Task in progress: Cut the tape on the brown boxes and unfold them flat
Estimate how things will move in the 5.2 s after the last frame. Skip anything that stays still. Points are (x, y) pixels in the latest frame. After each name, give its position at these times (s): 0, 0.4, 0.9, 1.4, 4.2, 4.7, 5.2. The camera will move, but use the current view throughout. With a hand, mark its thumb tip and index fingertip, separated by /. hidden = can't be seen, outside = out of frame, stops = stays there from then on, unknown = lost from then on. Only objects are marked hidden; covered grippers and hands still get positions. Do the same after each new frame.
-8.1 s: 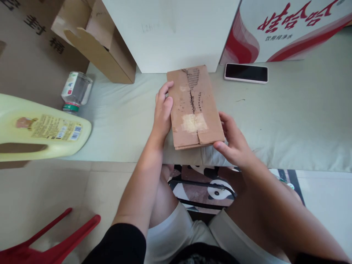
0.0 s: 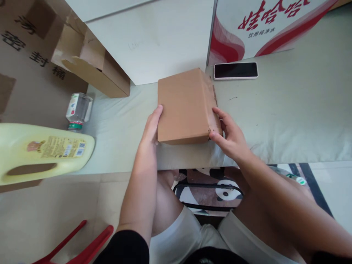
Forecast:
small taped brown cardboard box: (186, 106) (186, 106) (188, 100) (190, 102) (210, 155) (210, 155) (203, 165)
left hand: (158, 103)/(169, 107) (158, 103)/(167, 109) (167, 108)/(170, 113) (161, 107)/(161, 111) (160, 124)/(170, 125) unknown
right hand: (206, 134)/(210, 109) (204, 134)/(204, 113) (208, 134)/(205, 111) (212, 131)/(220, 103) (260, 142)/(258, 143) (252, 139)/(250, 141) (251, 139)/(246, 141)

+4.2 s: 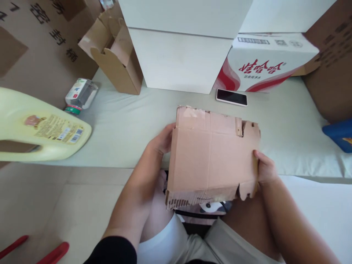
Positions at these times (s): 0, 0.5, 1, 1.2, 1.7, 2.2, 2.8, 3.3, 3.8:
small taped brown cardboard box: (213, 157) (209, 160) (209, 164) (210, 148) outside (329, 43) (329, 43) hidden hidden
right hand: (251, 152)/(248, 154) (244, 150)/(242, 152) (244, 149)/(239, 151) (244, 147)/(239, 149) outside (336, 80)/(343, 92) (195, 144)/(191, 137) (153, 116)/(147, 107) (119, 79)/(115, 73)

